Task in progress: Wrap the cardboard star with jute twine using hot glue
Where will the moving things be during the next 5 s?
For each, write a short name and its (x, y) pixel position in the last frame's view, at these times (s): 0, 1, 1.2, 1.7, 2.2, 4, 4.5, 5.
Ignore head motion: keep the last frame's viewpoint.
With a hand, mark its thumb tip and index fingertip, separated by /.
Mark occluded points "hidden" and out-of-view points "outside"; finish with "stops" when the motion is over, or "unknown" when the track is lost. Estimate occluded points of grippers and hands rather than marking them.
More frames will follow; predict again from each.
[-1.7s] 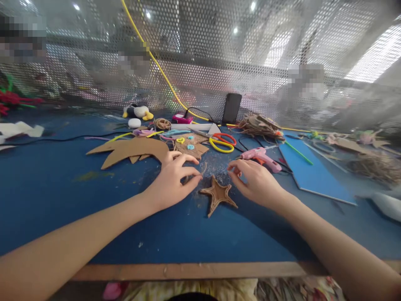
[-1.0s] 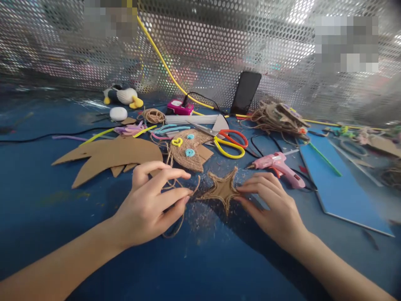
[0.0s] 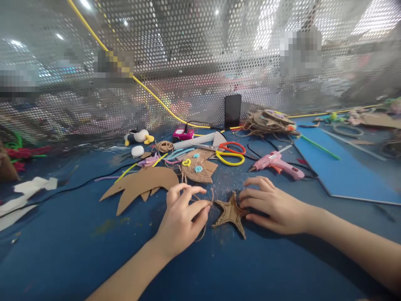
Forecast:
pink hot glue gun: (274, 161) (273, 161) (273, 160) (273, 157) (283, 149) (268, 180) stops
length of jute twine: (211, 201) (211, 208) (215, 206) (219, 215) (216, 219) (213, 211) stops
left hand: (205, 204)/(212, 207) (203, 209)/(209, 215) (205, 206)/(212, 211) (211, 219)/(218, 222) (208, 219)/(214, 224) (207, 214)/(211, 219) stops
right hand: (248, 216)/(241, 211) (273, 167)/(285, 167) (274, 170)/(280, 171) (277, 164)/(280, 165) (289, 157)/(287, 152) (231, 126)/(237, 122) unknown

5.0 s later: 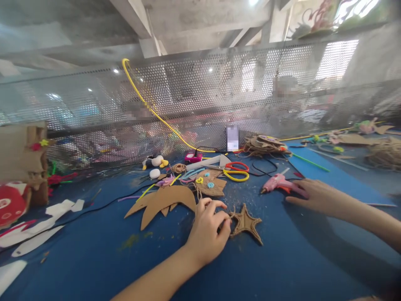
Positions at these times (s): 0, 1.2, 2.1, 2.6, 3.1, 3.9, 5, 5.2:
pink hot glue gun: (278, 182) (278, 182) (278, 182) (278, 182) (278, 182) (278, 182) (273, 193) (272, 183)
length of jute twine: (231, 217) (226, 211) hidden hidden (227, 214) (228, 213) (223, 231) (218, 219)
left hand: (226, 218)/(230, 225) (220, 212)/(224, 220) unknown
right hand: (286, 195)/(292, 192) (249, 152)/(253, 155) (234, 146)/(236, 143) (235, 142)/(237, 137) (237, 141)/(236, 132) (234, 144)/(236, 140) (272, 202)/(276, 201) (269, 188)/(275, 189)

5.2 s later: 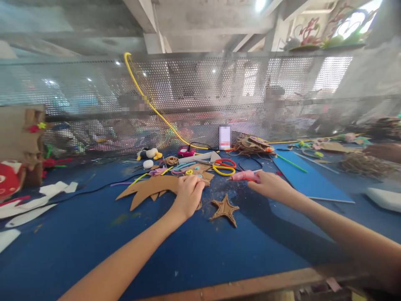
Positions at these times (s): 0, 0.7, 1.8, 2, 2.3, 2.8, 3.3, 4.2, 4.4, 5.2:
pink hot glue gun: (249, 176) (243, 165) (243, 168) (244, 168) (250, 163) (245, 166) (246, 165) (243, 169) (243, 170) (244, 166)
length of jute twine: (200, 204) (204, 210) (204, 210) (204, 210) (204, 207) (207, 188) (216, 173) (214, 184) (214, 188) (217, 189)
left hand: (202, 182)/(204, 190) (219, 232)/(212, 205) (208, 222)/(205, 208) (210, 224)/(208, 208) (215, 215)/(209, 204) (219, 188)/(208, 187) (243, 185)/(230, 179) (226, 165)/(212, 168) (228, 170)/(213, 170) (218, 165)/(219, 175)
right hand: (250, 182)/(256, 184) (241, 175)/(245, 170) (252, 170)/(248, 166) (254, 167)/(245, 164) (255, 166)/(251, 158) (247, 172)/(246, 168) stops

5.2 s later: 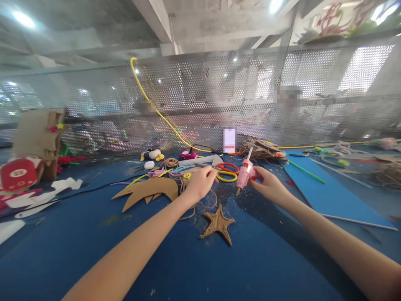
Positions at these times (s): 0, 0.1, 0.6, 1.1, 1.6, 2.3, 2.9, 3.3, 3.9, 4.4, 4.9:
pink hot glue gun: (246, 172) (245, 173) (244, 173) (242, 175) (237, 181) stops
length of jute twine: (212, 197) (208, 198) (201, 219) (199, 214) (204, 219) (201, 216) (206, 223) stops
left hand: (216, 170)/(215, 181) (210, 161)/(210, 173) (199, 187)/(198, 199) (210, 236)/(207, 209) (213, 241)/(210, 215) (201, 196)/(208, 192) (213, 219)/(213, 207) (216, 244)/(216, 212) (216, 245)/(216, 214) stops
right hand: (248, 180)/(247, 175) (248, 180)/(247, 176) (248, 181)/(249, 179) (243, 186)/(252, 185) (241, 190)/(249, 190) (245, 188)/(248, 189) (244, 188)/(248, 190) (244, 187)/(247, 190) (245, 187)/(248, 190) (246, 186)/(248, 189) (247, 184)/(243, 184)

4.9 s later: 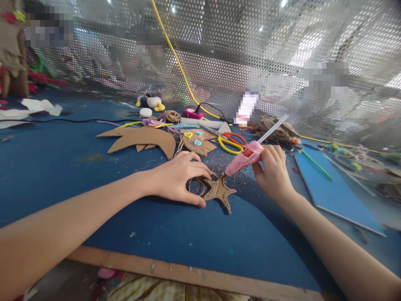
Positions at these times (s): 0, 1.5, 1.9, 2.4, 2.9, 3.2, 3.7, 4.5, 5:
cardboard star edged with twine: (219, 190) (221, 192) (219, 191) (225, 199) (223, 199) (223, 199) (223, 200) (218, 205) (218, 205)
length of jute twine: (199, 186) (226, 177) (244, 205) (238, 166) (222, 168) (225, 166) (221, 172) (220, 179) (221, 180)
left hand: (204, 208)/(211, 183) (208, 186)/(215, 186) (203, 179)/(208, 179) (211, 199)/(202, 196) (210, 168)/(211, 169) (208, 175)/(214, 174) (205, 185)/(204, 187) (208, 196)/(210, 190) (209, 193)/(210, 195)
right hand: (254, 159)/(251, 158) (240, 182)/(235, 190) (282, 173)/(285, 199) (246, 167)/(243, 161) (236, 172)/(233, 172) (238, 167)/(238, 166) (234, 175)/(233, 177) (224, 191)/(223, 195) (223, 192)/(223, 196)

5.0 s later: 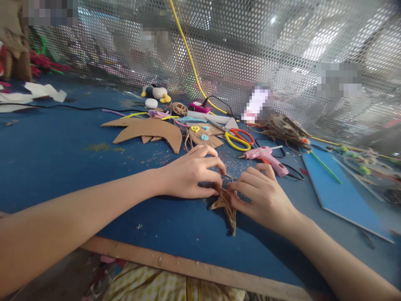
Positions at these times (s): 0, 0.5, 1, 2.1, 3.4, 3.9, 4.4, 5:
left hand: (216, 189)/(217, 190) (217, 189)/(219, 191) (217, 190)/(219, 188) (217, 191)/(219, 185) (216, 195)/(218, 192) (215, 193)/(219, 191) (218, 198)/(218, 194) (206, 196)/(211, 196)

